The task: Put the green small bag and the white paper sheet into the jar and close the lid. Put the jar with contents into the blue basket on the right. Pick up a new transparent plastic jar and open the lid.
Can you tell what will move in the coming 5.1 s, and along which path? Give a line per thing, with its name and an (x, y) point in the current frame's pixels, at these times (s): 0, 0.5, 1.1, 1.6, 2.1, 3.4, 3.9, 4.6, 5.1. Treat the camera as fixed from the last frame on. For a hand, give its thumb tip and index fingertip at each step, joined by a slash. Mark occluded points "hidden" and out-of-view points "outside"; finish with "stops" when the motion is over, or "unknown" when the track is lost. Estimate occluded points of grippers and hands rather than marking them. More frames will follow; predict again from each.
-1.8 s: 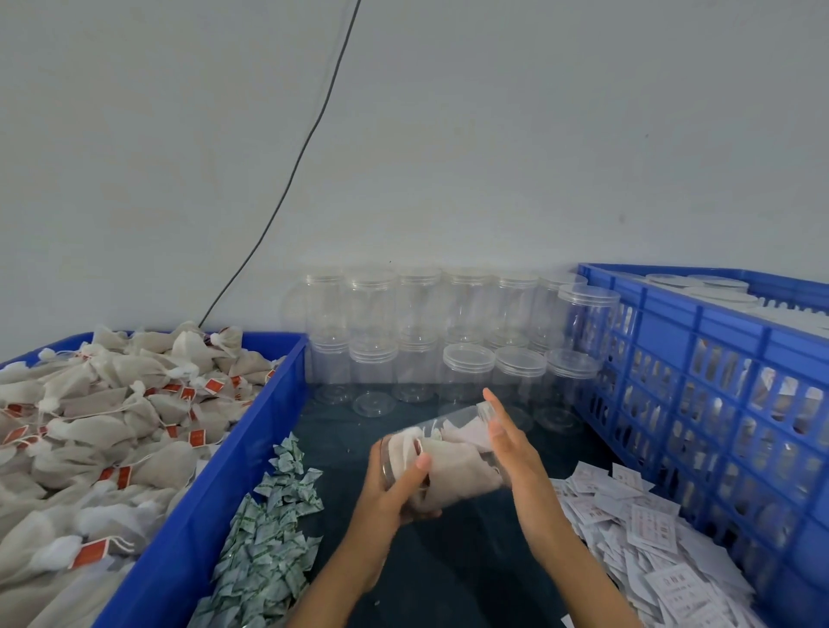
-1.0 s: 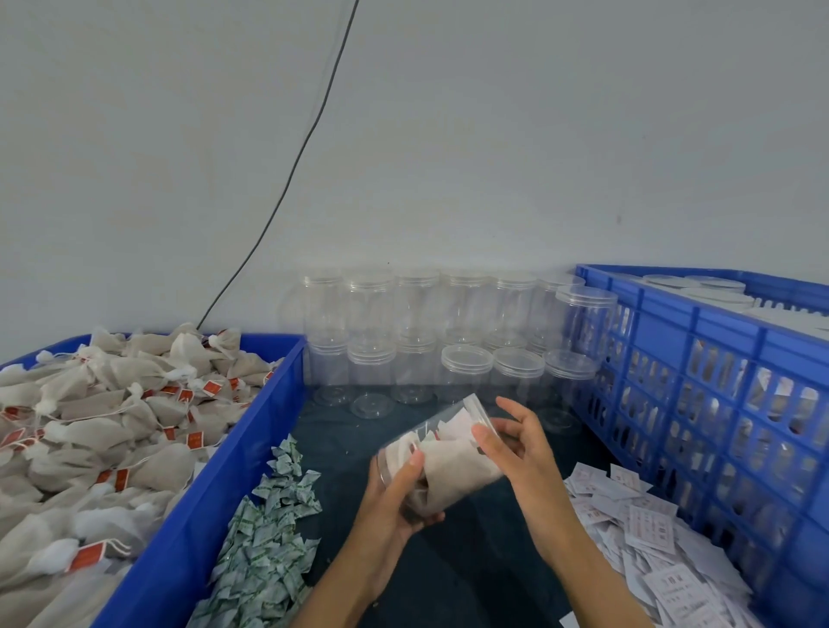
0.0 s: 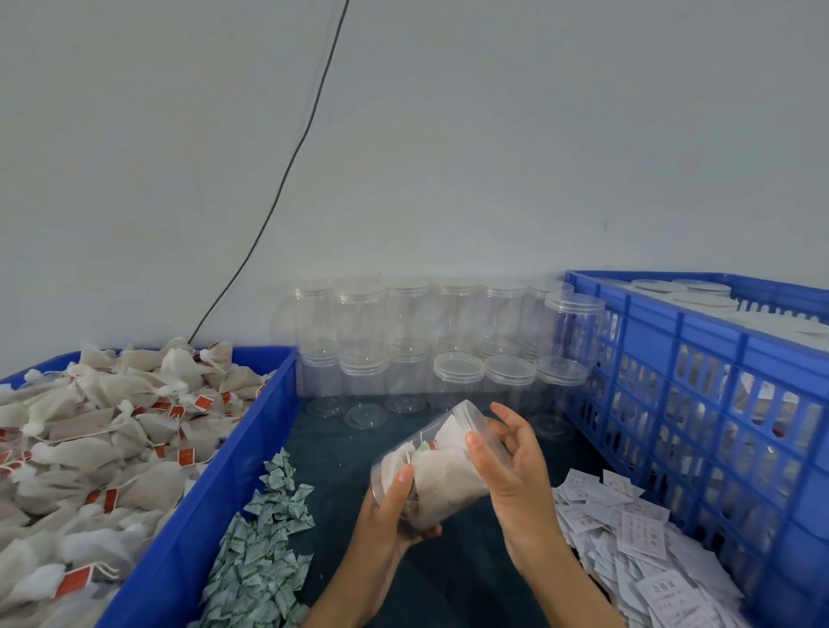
clear lidded jar filled with white bags: (437, 469) (448, 422) (581, 306) (782, 232) outside outside outside hidden hidden
left hand: (420, 468)/(430, 452) (416, 422)/(437, 413) (582, 374)/(527, 308) (752, 300)/(696, 239) (781, 321)/(807, 279) (793, 336)/(798, 353) (627, 367)/(631, 344) (453, 411)/(424, 387) (474, 402)/(432, 370)
right hand: (461, 440)/(483, 399) (455, 401)/(506, 367) (551, 283)/(605, 248) (727, 209)/(813, 140) outside outside (680, 299)/(675, 303) (478, 399)/(476, 389) (474, 390)/(471, 371)

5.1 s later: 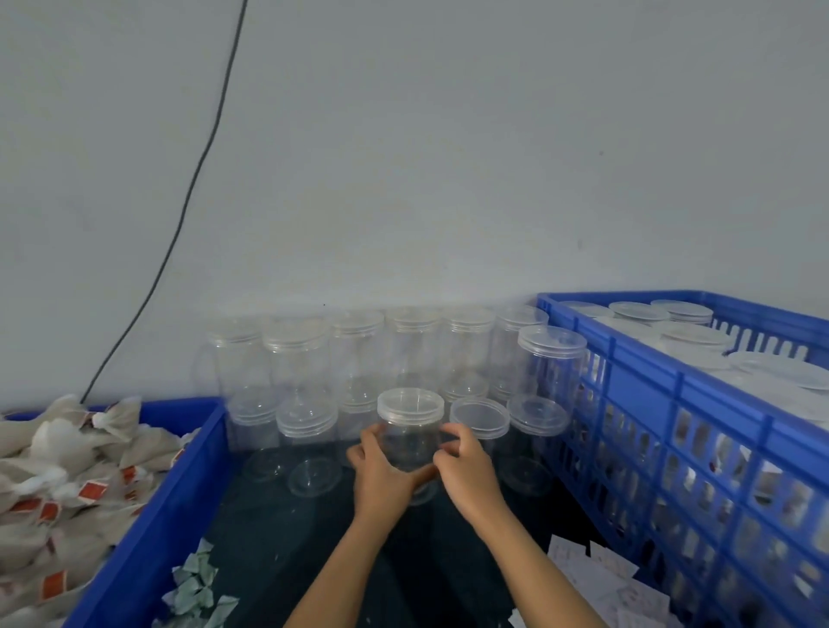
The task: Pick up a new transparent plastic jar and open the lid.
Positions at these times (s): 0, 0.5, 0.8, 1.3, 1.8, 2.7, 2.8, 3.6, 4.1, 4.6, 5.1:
clear plastic jar: (411, 451) (389, 601) outside outside outside outside outside outside outside outside (335, 624)
clear round jar lid: (411, 405) (412, 542) (413, 578) (395, 601) (415, 599) outside outside (413, 594) (453, 553) (428, 612) outside
left hand: (440, 466)/(390, 425) outside/(360, 530) outside/(350, 555) outside/(345, 563) outside/(356, 568) outside outside outside/(352, 598) outside/(349, 597) outside/(330, 588) (316, 580)/(281, 550)
right hand: (439, 454)/(437, 426) (374, 546)/(409, 495) (375, 589)/(388, 540) outside/(405, 526) outside/(416, 521) outside/(379, 584) outside/(378, 589) outside/(412, 539) (468, 565)/(459, 532) (449, 598)/(433, 616) (421, 555)/(386, 555)

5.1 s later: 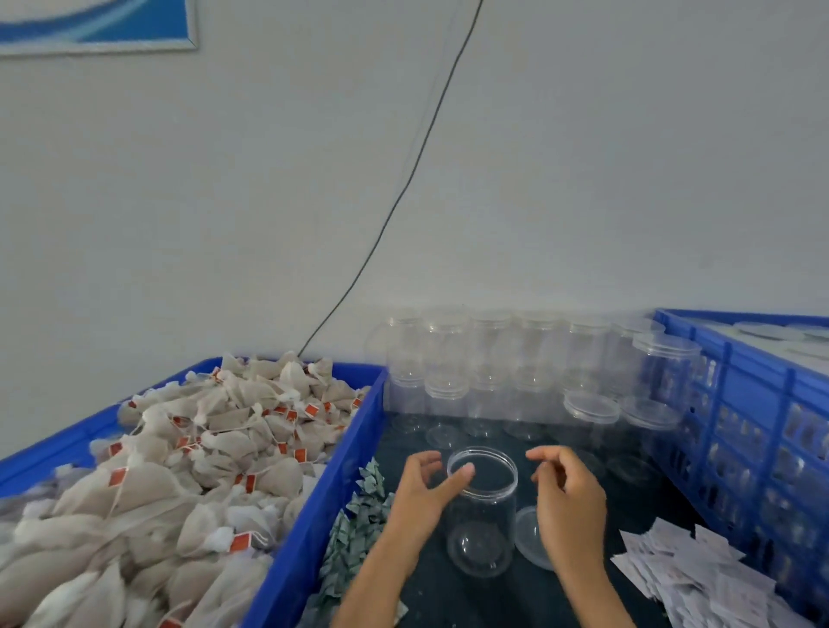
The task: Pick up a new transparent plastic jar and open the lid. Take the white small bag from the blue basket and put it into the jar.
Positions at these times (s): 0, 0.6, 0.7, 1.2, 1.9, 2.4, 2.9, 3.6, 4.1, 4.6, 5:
bunch of white small bags with red tags: hidden hidden hidden hidden (269, 432) (304, 424) (311, 413) (326, 381) (428, 390) (407, 431) (399, 433)
left hand: (474, 468)/(445, 454) (274, 446)/(282, 447) (236, 462)/(241, 451) (236, 452)/(238, 440) (262, 432)/(271, 415) (278, 487)/(277, 468) (278, 482)/(273, 470) (285, 368)/(309, 367) (398, 380)/(418, 385) (271, 424)/(250, 433) (265, 491)/(271, 450)
right hand: (547, 469)/(524, 459) (328, 423)/(311, 425) (299, 434)/(289, 440) (273, 489)/(281, 478) (299, 382)/(250, 421) (282, 416)/(308, 401) (295, 402)/(317, 388) (314, 359)/(321, 352) (424, 375)/(428, 371) (392, 410)/(399, 404) (382, 410)/(387, 404)

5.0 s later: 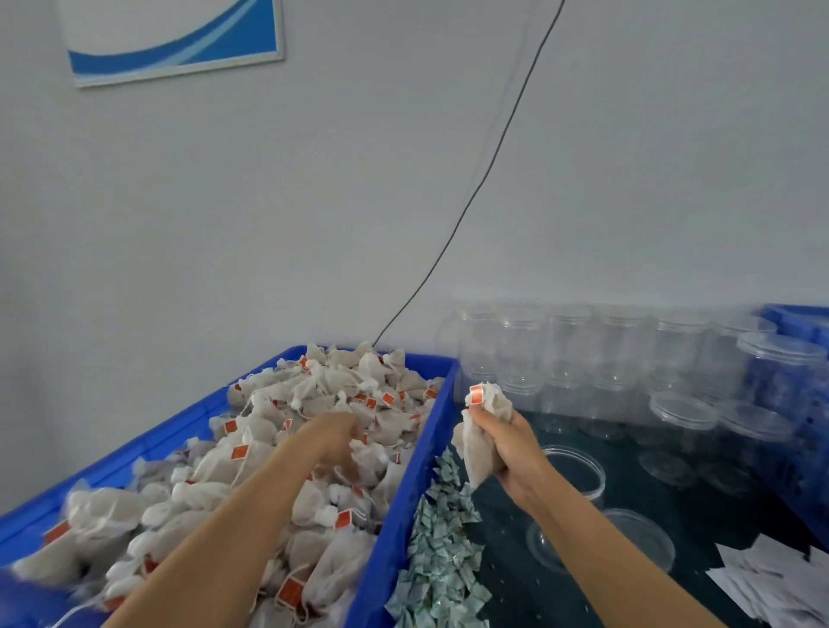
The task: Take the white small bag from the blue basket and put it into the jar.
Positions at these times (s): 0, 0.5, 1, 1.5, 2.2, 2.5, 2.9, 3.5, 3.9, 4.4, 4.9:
bunch of white small bags with red tags: (481, 429) (467, 430) (376, 438) (381, 437) (456, 387) (564, 400) (539, 380) (540, 416) (514, 408) (537, 423) (539, 432)
left hand: (355, 472)/(358, 436) (362, 481)/(369, 435) (348, 424)/(334, 389) (337, 480)/(339, 467) (412, 372)/(420, 375) (541, 348)/(575, 376) (589, 391)/(556, 377) (582, 422)/(553, 396) (532, 399)/(528, 392) (555, 419)/(553, 412) (564, 421)/(560, 414)
right hand: (465, 405)/(467, 399) (451, 403)/(452, 396) (352, 424)/(354, 412) (360, 423)/(370, 397) (445, 374)/(444, 363) (542, 370)/(539, 370) (532, 400)/(533, 367) (570, 387)/(566, 403) (602, 389)/(598, 393) (582, 403)/(578, 404) (601, 393)/(595, 403)

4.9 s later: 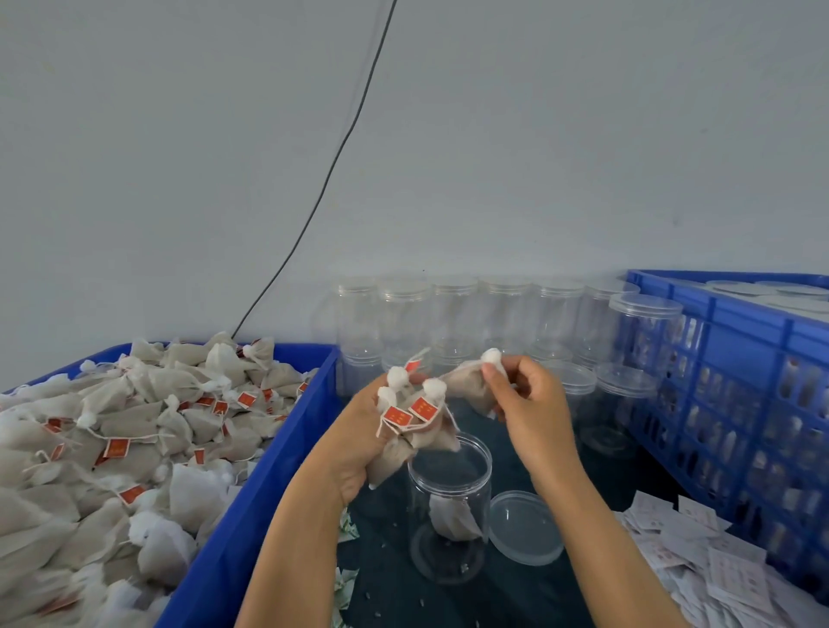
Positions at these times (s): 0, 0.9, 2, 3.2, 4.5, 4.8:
bunch of white small bags with red tags: (413, 414) (372, 407) (433, 419) (398, 391) (403, 393) (415, 405)
left hand: (441, 396)/(439, 390) (403, 395)/(399, 372) (455, 430)/(443, 425) (398, 377)/(394, 389) (405, 385)/(401, 391) (418, 397)/(417, 407)
right hand: (484, 360)/(478, 372) (484, 364)/(479, 378) (447, 381)/(442, 383) (449, 457)/(450, 476) (466, 441)/(437, 461) (442, 359)/(433, 386)

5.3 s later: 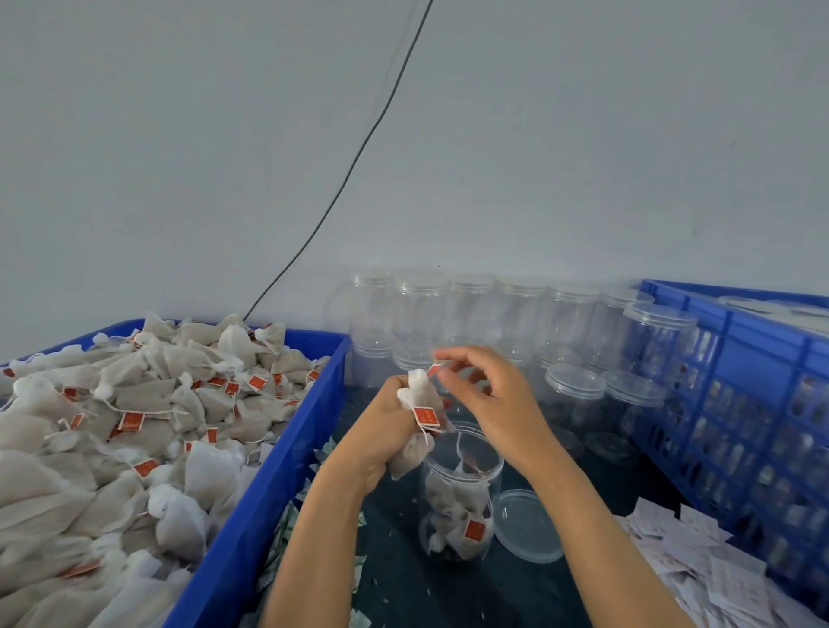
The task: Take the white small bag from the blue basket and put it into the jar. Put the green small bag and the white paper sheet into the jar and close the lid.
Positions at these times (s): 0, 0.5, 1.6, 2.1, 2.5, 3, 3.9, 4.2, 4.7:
clear plastic jar: (460, 495) (460, 495) (460, 495) (460, 495) (460, 495) (460, 495) (459, 490) (459, 488) (478, 490)
bunch of white small bags with red tags: (421, 414) (402, 421) (453, 510) (453, 510) (453, 510) (453, 510) (452, 494) (452, 494) (471, 499)
small green packet: hidden hidden hidden hidden (451, 409) (453, 433) (457, 472) (455, 471) (478, 479)
white paper sheet: hidden hidden hidden hidden hidden hidden hidden (651, 538) (482, 421)
left hand: (445, 408)/(433, 386) (416, 384)/(433, 381) (328, 512)/(344, 494) (342, 515)/(330, 521) (464, 429)/(428, 396) (473, 440)/(429, 412) (495, 529)/(434, 449) (497, 533)/(437, 453) (513, 543)/(459, 446)
right hand: (434, 370)/(430, 359) (465, 403)/(466, 381) (347, 375)/(335, 366) (453, 418)/(427, 421) (586, 421)/(560, 416) (648, 479)/(619, 475) (659, 582)/(626, 538) (656, 553)/(643, 534) (484, 415)/(489, 430)

